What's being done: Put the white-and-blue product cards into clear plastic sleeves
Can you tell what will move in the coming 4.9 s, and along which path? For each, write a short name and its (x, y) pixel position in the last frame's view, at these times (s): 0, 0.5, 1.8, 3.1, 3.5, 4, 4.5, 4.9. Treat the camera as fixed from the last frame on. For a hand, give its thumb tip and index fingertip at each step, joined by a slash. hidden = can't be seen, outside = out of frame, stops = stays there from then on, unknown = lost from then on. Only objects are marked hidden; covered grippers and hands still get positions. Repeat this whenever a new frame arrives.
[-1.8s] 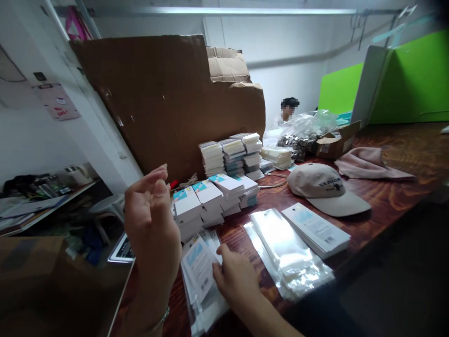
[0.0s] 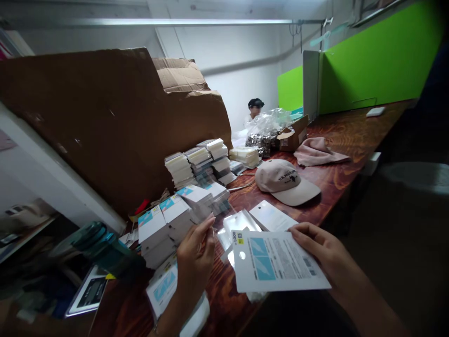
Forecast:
white-and-blue product card: (279, 262) (256, 245) (228, 231) (173, 293) (167, 286) stops
clear plastic sleeve: (219, 227) (220, 223) (228, 228) (173, 293) (167, 286) stops
left hand: (211, 233)/(214, 221) (211, 234)/(211, 224) (233, 258)/(244, 250) unknown
right hand: (290, 230)/(291, 234) (281, 230)/(280, 233) (253, 255)/(253, 254) (193, 295)/(191, 286) (270, 228)/(276, 220) (280, 226)/(294, 215) (284, 224)/(293, 214) (285, 224)/(291, 214)

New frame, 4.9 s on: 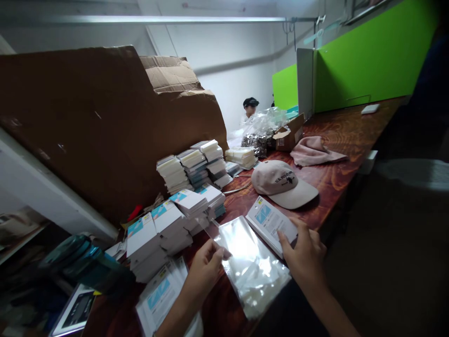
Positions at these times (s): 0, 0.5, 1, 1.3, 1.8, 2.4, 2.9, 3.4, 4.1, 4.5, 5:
white-and-blue product card: (272, 222) (263, 231) (262, 237) (277, 231) (256, 273) (239, 264) (236, 264) (209, 262) (215, 257) (200, 257) (168, 316)
clear plastic sleeve: (242, 257) (222, 242) (206, 253) (189, 255) (189, 263) (203, 244) (230, 262) (199, 261) (212, 258) (197, 258) (168, 317)
left hand: (224, 249)/(223, 258) (226, 254)/(229, 252) (198, 252)/(202, 245) (189, 248)/(189, 268) (189, 253)/(196, 253) (193, 249)/(194, 239) (219, 263)/(225, 253) (178, 247)/(182, 241) (212, 264)/(221, 254) (201, 258)/(209, 250) (50, 264)/(39, 253)
right hand: (283, 231)/(289, 220) (274, 236)/(277, 227) (274, 241)/(274, 233) (300, 232)/(303, 225) (272, 246)/(272, 240) (263, 255)/(268, 245) (264, 257)/(270, 246) (237, 274)/(241, 281) (240, 276)/(238, 270) (248, 259)/(257, 240) (193, 310)/(197, 304)

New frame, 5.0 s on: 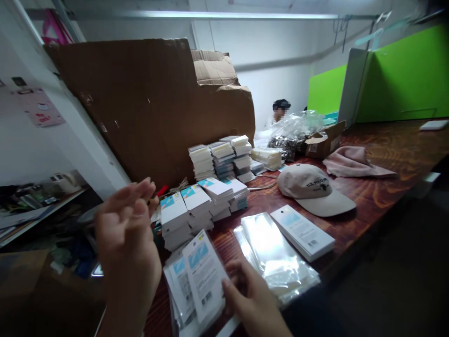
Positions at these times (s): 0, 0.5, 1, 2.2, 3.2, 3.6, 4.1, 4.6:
white-and-blue product card: (206, 274) (191, 283) (189, 274) stops
clear plastic sleeve: (206, 274) (191, 283) (189, 274) stops
white-and-blue product card: (302, 229) (302, 229) (302, 229) (304, 223) (295, 251) (283, 242) (278, 240) (263, 233)
clear plastic sleeve: hidden hidden (271, 247) (271, 252) (239, 219) (243, 228) (253, 230) (261, 233)
left hand: (147, 198)/(136, 189) (182, 207)/(185, 195) (264, 258)/(261, 243) (255, 240)/(257, 240) (251, 230)/(243, 224) (254, 232)/(246, 226) (250, 231)/(243, 225) (264, 248)/(262, 240)
right hand: (224, 277)/(225, 274) (213, 289)/(208, 280) (308, 233)/(325, 227) (311, 233)/(324, 225) (311, 232)/(308, 235) (303, 233)/(301, 234) (303, 245)/(311, 258) (291, 243)/(290, 246)

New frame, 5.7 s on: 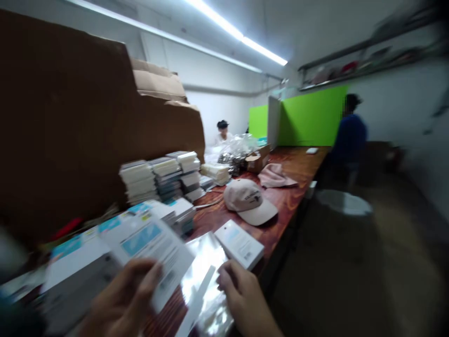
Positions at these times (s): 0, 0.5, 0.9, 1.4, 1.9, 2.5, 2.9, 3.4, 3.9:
white-and-blue product card: (151, 251) (117, 323) outside outside stops
clear plastic sleeve: (151, 251) (117, 323) outside outside stops
white-and-blue product card: (239, 242) (239, 242) (239, 242) (239, 242) (241, 244) (243, 240) (228, 308) (219, 286) (218, 287)
clear plastic sleeve: hidden hidden hidden (200, 294) (216, 280) (190, 270) (179, 272) (179, 281) (184, 274)

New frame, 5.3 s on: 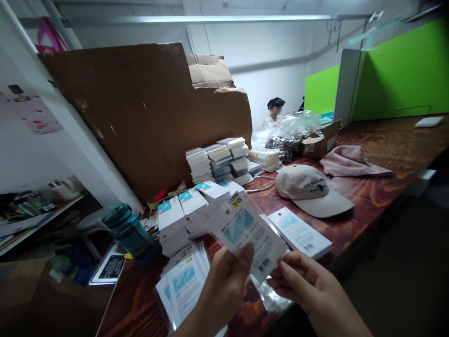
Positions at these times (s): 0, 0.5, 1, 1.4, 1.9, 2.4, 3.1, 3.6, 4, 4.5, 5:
white-and-blue product card: (249, 236) (246, 234) (193, 288) (190, 289) (185, 279) stops
clear plastic sleeve: (247, 235) (246, 234) (193, 288) (190, 289) (185, 279) stops
white-and-blue product card: (300, 232) (300, 232) (300, 232) (300, 232) (300, 232) (295, 227) (298, 224) (298, 228) (299, 230) (302, 227) (288, 273)
clear plastic sleeve: hidden hidden hidden hidden (269, 256) (269, 256) (270, 257) (270, 261) (272, 260) (273, 264) (218, 233)
left hand: (254, 250)/(260, 259) (263, 257)/(266, 264) unknown
right hand: (279, 263)/(274, 267) (281, 254)/(280, 246) (205, 300)/(207, 284) (208, 293)/(204, 282) (296, 236)/(306, 228) (304, 233)/(315, 228) (312, 233)/(317, 225) (312, 234)/(317, 228) (312, 235)/(316, 228) (315, 235)/(321, 228) (300, 248)/(296, 245)

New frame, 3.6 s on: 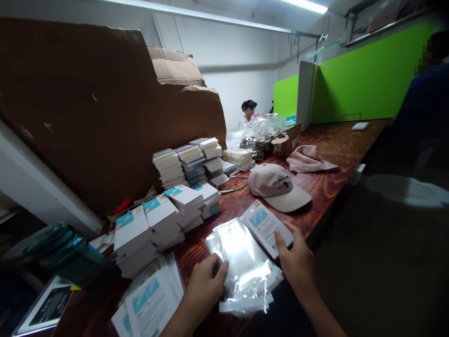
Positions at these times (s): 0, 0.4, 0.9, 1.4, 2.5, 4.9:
white-and-blue product card: (267, 227) (267, 228) (269, 225) (255, 276) (261, 285) (214, 252)
clear plastic sleeve: (241, 265) (242, 264) (243, 268) (183, 247) (196, 241) (209, 251)
left hand: (228, 259)/(222, 277) (230, 258)/(225, 276) (230, 261)/(223, 285) (201, 243)/(201, 243) (198, 247)/(209, 241) (206, 271)/(215, 277)
right hand: (278, 231)/(283, 224) (277, 233)/(282, 224) (280, 233)/(286, 225) (265, 250)/(263, 245) (267, 258)/(263, 256) unknown

